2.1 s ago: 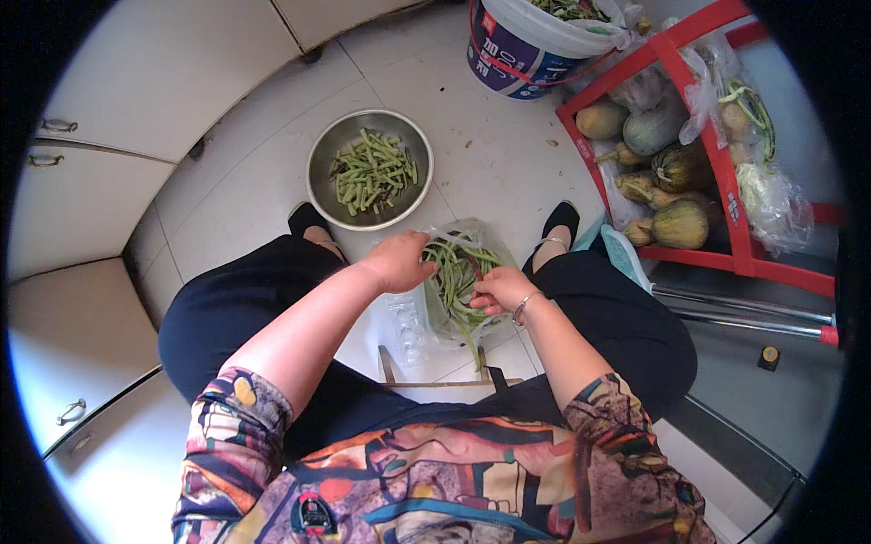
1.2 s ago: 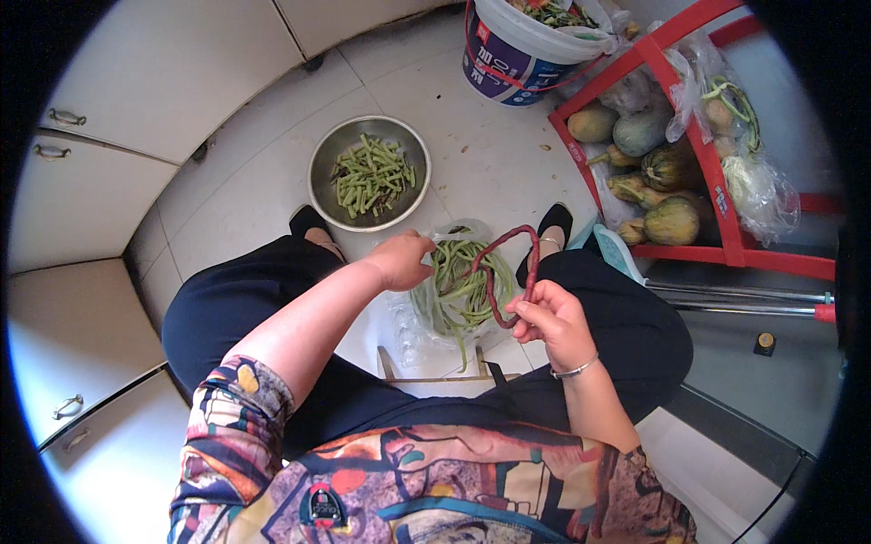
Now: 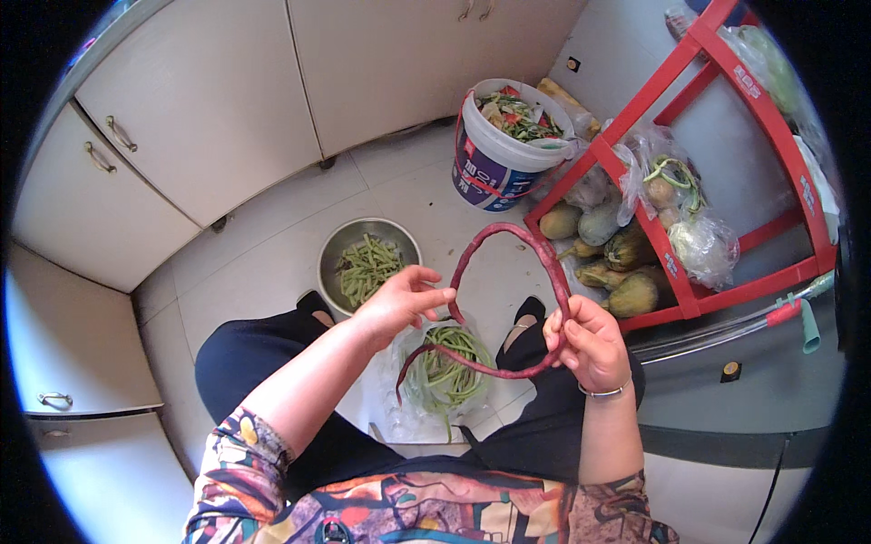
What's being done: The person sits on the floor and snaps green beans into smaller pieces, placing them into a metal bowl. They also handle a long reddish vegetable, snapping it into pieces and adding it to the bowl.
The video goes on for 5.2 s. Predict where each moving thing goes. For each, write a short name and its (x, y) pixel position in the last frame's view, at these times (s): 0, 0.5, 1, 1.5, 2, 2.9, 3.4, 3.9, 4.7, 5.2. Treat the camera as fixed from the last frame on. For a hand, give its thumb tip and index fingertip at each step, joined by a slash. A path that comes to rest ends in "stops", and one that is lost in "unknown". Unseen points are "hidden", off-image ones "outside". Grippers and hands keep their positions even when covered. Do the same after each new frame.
long reddish bean: (563, 296) (576, 258) (560, 297) (545, 296) (576, 303) (546, 317) (537, 323) (539, 327) (523, 342) (519, 344)
left hand: (451, 294)/(444, 281) (458, 286)/(465, 311) (463, 264)/(457, 295) (449, 238)/(437, 259) (385, 184)/(387, 198) (454, 232)/(437, 267) (373, 174)/(368, 205) (468, 274)/(461, 308) (384, 225)/(380, 222) (469, 283)/(463, 308)
right hand: (573, 319)/(560, 324) (567, 277)/(548, 273) (544, 280)/(529, 285) (528, 273)/(524, 282) (563, 264)/(551, 280) (521, 286)/(514, 303) (515, 277)/(506, 294) (519, 290)/(509, 311) (502, 283)/(492, 306) (486, 294)/(478, 310)

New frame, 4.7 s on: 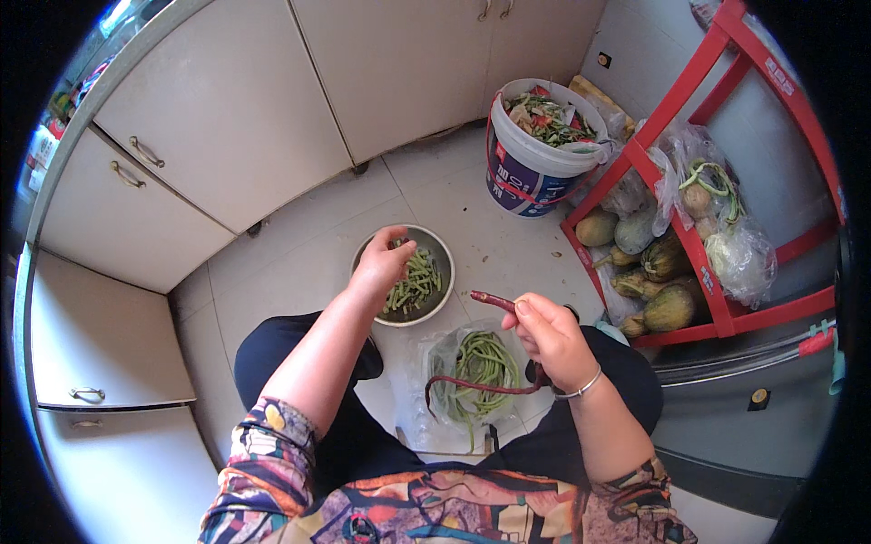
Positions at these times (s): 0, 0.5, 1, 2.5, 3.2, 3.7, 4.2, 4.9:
long reddish bean: (539, 367) (536, 368) (539, 371) (524, 361) (520, 326) (501, 342) (523, 326) (507, 334)
left hand: (409, 238)/(406, 234) (487, 304)/(482, 328) (371, 214)/(375, 237) (401, 204)/(402, 230) (445, 257)/(442, 281) (458, 288)/(458, 310) (362, 219)/(360, 239) (414, 259)/(408, 281)
right hand: (521, 305)/(510, 328) (504, 316)/(497, 330) (535, 305)/(523, 321) (501, 324)/(505, 328) (505, 312)/(508, 320) (498, 349)/(500, 342) (511, 327)/(515, 323) (499, 333)/(504, 330)

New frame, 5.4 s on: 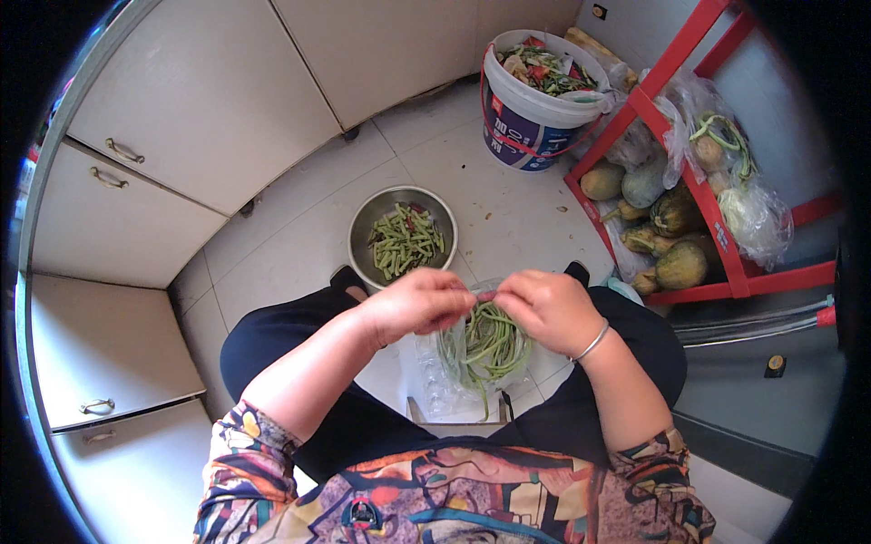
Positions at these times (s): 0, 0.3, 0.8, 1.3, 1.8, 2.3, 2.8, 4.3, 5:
long reddish bean: (501, 296) (492, 275) (491, 299) (501, 306) (532, 325) (525, 310) (510, 287) (467, 251) (505, 259)
left hand: (474, 300)/(468, 310) (409, 220)/(407, 236) (472, 296)/(469, 305) (486, 320)/(478, 318) (412, 220)/(420, 232) (374, 207)/(380, 219) (512, 292)/(514, 285) (456, 217)/(452, 218) (503, 269)/(494, 253)
right hand: (504, 301)/(512, 298) (506, 280)/(513, 284) (513, 283)/(499, 298) (500, 303)/(501, 304) (505, 273)/(494, 294) (519, 265)/(505, 274) (518, 262)/(502, 257) (569, 132)/(566, 124) (517, 251)/(518, 253)

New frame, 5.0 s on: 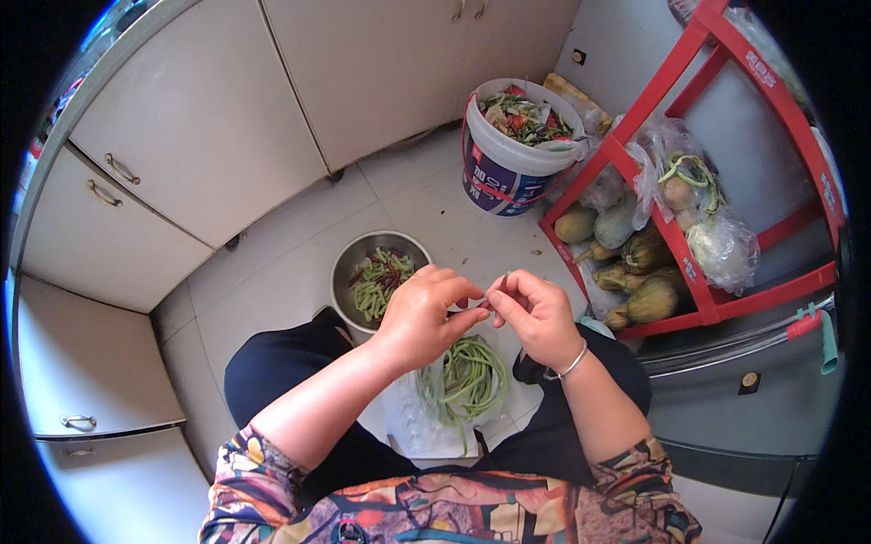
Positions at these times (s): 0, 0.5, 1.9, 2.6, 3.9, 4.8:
long reddish bean: (482, 305) (486, 303) (385, 252) hidden hidden hidden
dark purple bean: hidden hidden hidden hidden (472, 354) (484, 326)
left hand: (480, 313)/(471, 299) (476, 316)/(471, 308) (392, 248)/(396, 245) (438, 343)/(435, 329) (466, 349)/(473, 326) (478, 334)/(479, 321)
right hand: (493, 297)/(493, 298) (493, 296)/(487, 300) (571, 164)/(561, 173) (483, 360)/(482, 358) (527, 356)/(530, 350) (500, 329)/(505, 324)

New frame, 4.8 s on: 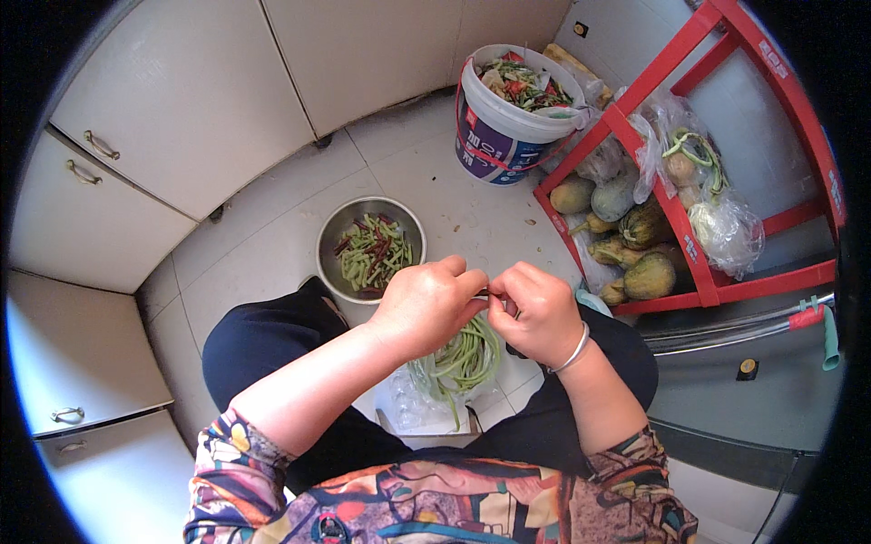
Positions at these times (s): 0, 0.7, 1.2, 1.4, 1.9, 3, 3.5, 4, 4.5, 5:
dark purple bean: (479, 295) (437, 289) (485, 253) (514, 249) (567, 231) (558, 236) (534, 242) (515, 232) (508, 242) (513, 235)
left hand: (472, 304)/(473, 290) (395, 184)/(403, 197) (371, 174)/(385, 178) (403, 193)/(416, 196) (476, 233)/(468, 259) (413, 181)/(422, 203) (496, 256)/(495, 276) (458, 207)/(462, 230) (498, 236)/(493, 259) (444, 188)/(450, 209)
right hand: (497, 299)/(502, 293) (528, 191)/(524, 192) (513, 220)/(517, 172) (504, 270)/(513, 222) (564, 215)/(543, 215) (542, 223)/(519, 226) (557, 210)/(541, 221) (529, 229)/(527, 233) (529, 230)/(519, 226) (518, 232)/(510, 225)

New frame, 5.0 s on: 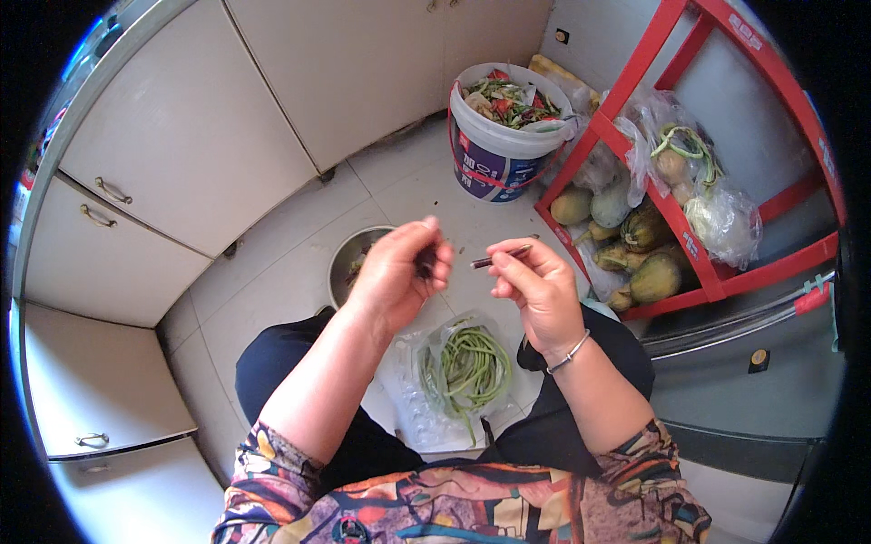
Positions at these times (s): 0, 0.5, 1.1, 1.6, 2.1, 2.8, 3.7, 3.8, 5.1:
dark purple bean: (498, 257) (477, 281) (475, 295) (430, 289) (372, 286) hidden hidden hidden hidden
green bean with dark streaks: hidden hidden hidden hidden hidden hidden (459, 347) (463, 345) (508, 307)
left hand: (431, 219)/(439, 239) (467, 278)/(460, 270) (471, 305)/(471, 295) (436, 254)/(440, 260) (369, 261)/(360, 269) (449, 369)/(458, 345) (412, 364)/(406, 344) (413, 365)/(407, 344) (463, 331)/(466, 351)
right hand: (501, 255)/(494, 249) (494, 282)/(486, 283) (486, 292)/(485, 300) (482, 281)/(474, 286) (515, 277)/(508, 276) (534, 174)/(533, 175) (471, 356)/(469, 351) (474, 356)/(471, 349) (560, 303)/(556, 306)

